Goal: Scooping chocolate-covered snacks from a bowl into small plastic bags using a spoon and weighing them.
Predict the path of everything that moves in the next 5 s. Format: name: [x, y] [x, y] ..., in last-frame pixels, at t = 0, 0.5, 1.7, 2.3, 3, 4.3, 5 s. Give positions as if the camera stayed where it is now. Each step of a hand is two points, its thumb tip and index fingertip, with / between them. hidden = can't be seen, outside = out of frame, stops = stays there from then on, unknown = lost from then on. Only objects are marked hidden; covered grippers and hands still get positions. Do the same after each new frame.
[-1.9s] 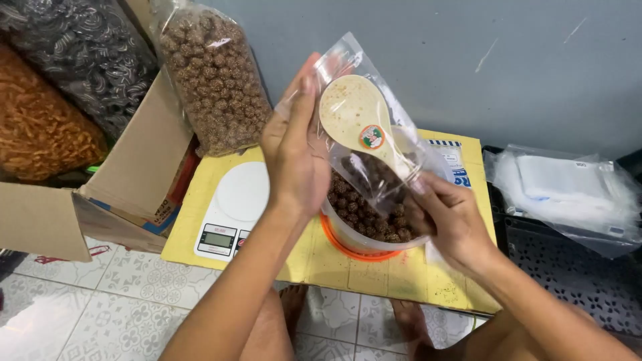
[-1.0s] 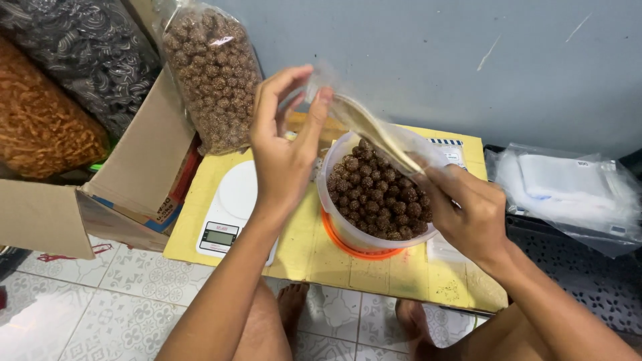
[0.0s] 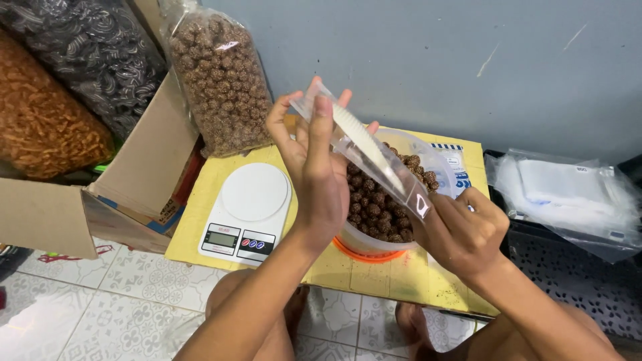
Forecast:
cream plastic spoon: [363, 143] [387, 136] [387, 141] [387, 133] [396, 197] [387, 279] [379, 275]
clear plastic pouch with round sticker: [361, 150] [387, 143] [391, 146] [393, 141] [416, 181] [406, 260] [394, 259]
left hand: [327, 114]/[307, 93] [321, 108]/[318, 100] [327, 112]/[323, 103] [337, 117]/[328, 88] [311, 131]/[355, 164] [418, 205]/[457, 264] [400, 201]/[451, 240]
right hand: [421, 192]/[421, 195] [442, 182]/[433, 176] [442, 183]/[433, 171] [442, 177]/[433, 158] [480, 181]/[464, 175] [466, 233]/[467, 246] [465, 218]/[444, 228]

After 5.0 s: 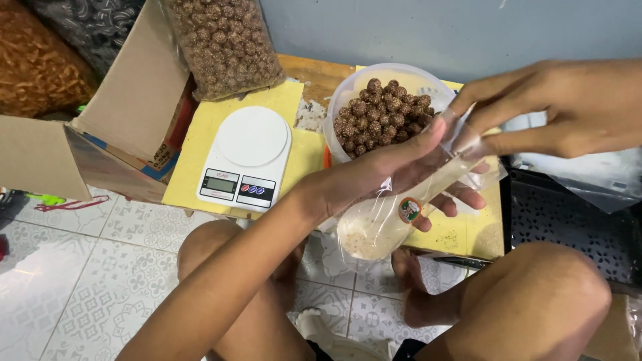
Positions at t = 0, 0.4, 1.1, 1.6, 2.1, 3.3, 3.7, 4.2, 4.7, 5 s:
cream plastic spoon: [393, 216] [402, 207] [392, 211] [452, 140] [465, 100] [406, 137] [420, 116] [459, 94] [447, 86] [458, 69]
clear plastic pouch with round sticker: [411, 199] [422, 197] [415, 197] [398, 179] [350, 142] [350, 143] [356, 159] [390, 186] [393, 175] [387, 170]
portion of chocolate snack balls: hidden hidden hidden hidden hidden hidden hidden [429, 99] [393, 171] [366, 225]
left hand: [434, 126]/[481, 177] [432, 114]/[501, 164] [431, 121]/[497, 155] [401, 85]/[479, 126] [335, 67]/[400, 87] [335, 62]/[394, 93] [348, 75]/[415, 116] [388, 105]/[445, 143] [377, 93]/[447, 119] [367, 93]/[442, 114]
right hand: [494, 155]/[467, 167] [489, 134]/[466, 137] [489, 142]/[457, 151] [558, 66]/[536, 69] [526, 70]/[515, 66] [428, 125]/[417, 126] [450, 111]/[439, 106] [499, 92]/[492, 90] [498, 83]/[491, 76] [502, 73]/[490, 58]

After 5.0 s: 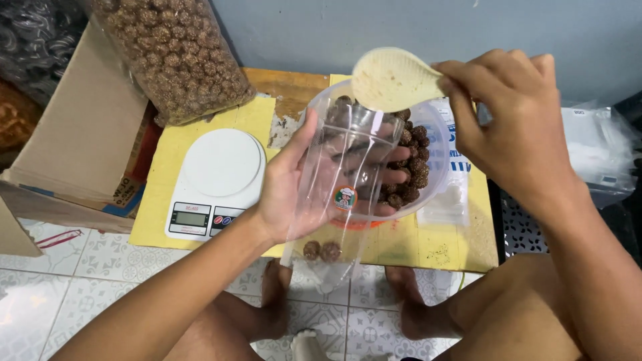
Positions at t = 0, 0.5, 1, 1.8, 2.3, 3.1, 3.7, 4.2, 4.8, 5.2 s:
cream plastic spoon: [406, 80] [366, 133] [365, 156] [381, 134] [410, 101] [398, 93] [361, 141] [364, 157] [363, 155] [386, 134]
clear plastic pouch with round sticker: [339, 191] [292, 158] [303, 151] [311, 179] [350, 211] [348, 197] [270, 156] [273, 157] [283, 159] [309, 187]
portion of chocolate snack balls: [321, 251] [293, 223] [301, 219] [307, 247] [333, 275] [321, 255] [270, 221] [275, 219] [281, 222] [299, 245]
left hand: [310, 113]/[391, 128] [243, 86]/[332, 87] [252, 78]/[343, 79] [271, 102]/[359, 108] [334, 132]/[402, 155] [311, 119]/[399, 131] [202, 77]/[300, 65] [212, 91]/[299, 71] [227, 94]/[312, 78] [276, 112]/[356, 111]
right hand: [450, 82]/[436, 67] [404, 133]/[380, 111] [392, 156]/[379, 144] [411, 133]/[405, 121] [450, 103]/[446, 93] [459, 94]/[440, 75] [403, 143]/[382, 123] [401, 156]/[383, 140] [393, 149]/[383, 140] [420, 133]/[413, 121]

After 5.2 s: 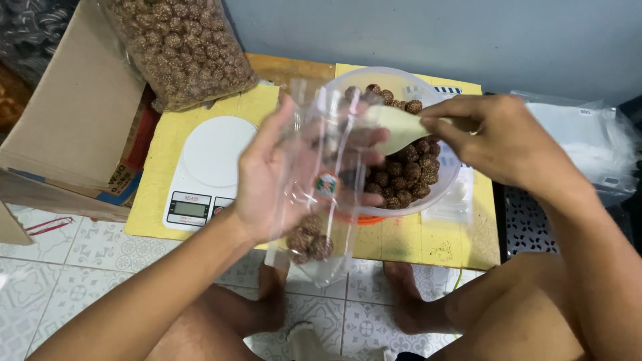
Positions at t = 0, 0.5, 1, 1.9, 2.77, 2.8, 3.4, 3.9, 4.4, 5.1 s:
cream plastic spoon: [396, 127] [416, 103] [412, 100] [374, 137] [379, 143] [379, 142] [425, 99] [419, 105] [421, 92] [417, 85]
clear plastic pouch with round sticker: [319, 180] [361, 201] [316, 183] [303, 143] [308, 156] [308, 157] [354, 206] [363, 201] [366, 195] [370, 196]
portion of chocolate snack balls: [308, 240] [341, 258] [300, 246] [295, 208] [303, 215] [303, 216] [339, 262] [350, 260] [346, 251] [350, 243]
left hand: [288, 101]/[371, 102] [342, 123]/[411, 142] [286, 117]/[367, 97] [253, 76]/[345, 60] [269, 86]/[351, 85] [269, 87]/[353, 86] [339, 129]/[404, 144] [340, 123]/[408, 143] [331, 124]/[410, 128] [333, 124]/[418, 130]
right hand: [433, 127]/[425, 115] [468, 107]/[457, 89] [452, 105]/[445, 93] [419, 141]/[396, 120] [410, 139]/[396, 131] [411, 137]/[396, 130] [467, 102]/[463, 92] [468, 112]/[455, 98] [485, 110]/[463, 79] [488, 102]/[464, 73]

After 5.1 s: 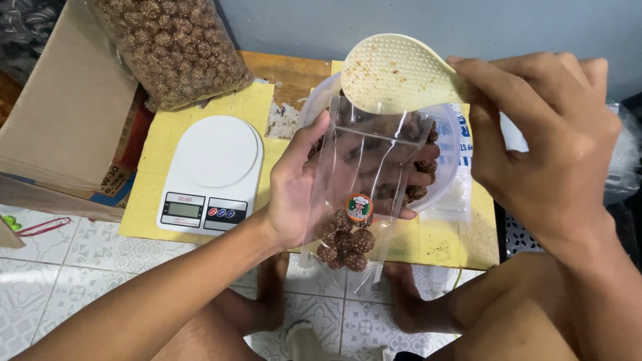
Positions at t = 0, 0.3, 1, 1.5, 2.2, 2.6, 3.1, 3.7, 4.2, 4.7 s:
cream plastic spoon: [413, 77] [438, 60] [408, 88] [388, 109] [367, 141] [372, 147] [413, 97] [410, 93] [430, 73] [365, 144]
clear plastic pouch with round sticker: [365, 193] [356, 179] [155, 113] [212, 113] [293, 149] [295, 153] [335, 187] [354, 192] [339, 187] [310, 171]
portion of chocolate snack balls: [345, 241] [338, 231] [207, 179] [241, 195] [291, 204] [295, 205] [319, 235] [334, 245] [317, 232] [300, 215]
left hand: [326, 119]/[414, 124] [313, 113]/[398, 102] [5, 35]/outside [91, 49]/[228, 3] [238, 84]/[330, 63] [244, 85]/[328, 70] [309, 117]/[380, 110] [325, 118]/[398, 123] [304, 119]/[388, 108] [261, 101]/[346, 90]
right hand: [486, 94]/[461, 64] [500, 71]/[488, 48] [454, 95]/[438, 75] [425, 113]/[415, 93] [400, 141]/[385, 123] [397, 145]/[384, 133] [457, 98]/[453, 84] [462, 99]/[451, 84] [483, 80]/[475, 66] [400, 149]/[375, 128]

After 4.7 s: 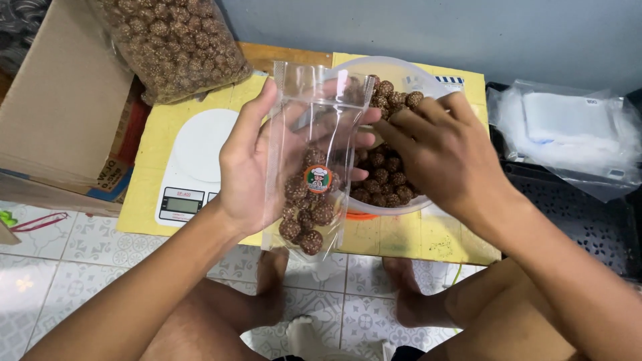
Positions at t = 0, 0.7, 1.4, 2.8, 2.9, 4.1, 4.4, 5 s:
cream plastic spoon: [371, 135] [378, 148] [436, 78] [438, 183] [428, 183] [413, 187] [453, 167] [409, 204]
clear plastic pouch with round sticker: [316, 162] [315, 168] [361, 195] [359, 217] [359, 214] [351, 208] [351, 209] [355, 218]
portion of chocolate snack balls: [306, 208] [307, 212] [342, 245] [333, 251] [333, 249] [326, 250] [324, 246] [321, 253]
left hand: [267, 87]/[354, 78] [270, 95]/[354, 87] [338, 114]/[411, 119] [378, 158]/[441, 169] [371, 153]/[438, 165] [355, 136]/[439, 163] [352, 143]/[432, 152] [359, 156]/[409, 161]
right hand: [408, 140]/[383, 118] [406, 146]/[390, 136] [485, 80]/[480, 68] [521, 180]/[474, 163] [512, 173]/[466, 160] [474, 179]/[449, 175] [526, 166]/[499, 141] [485, 230]/[441, 186]

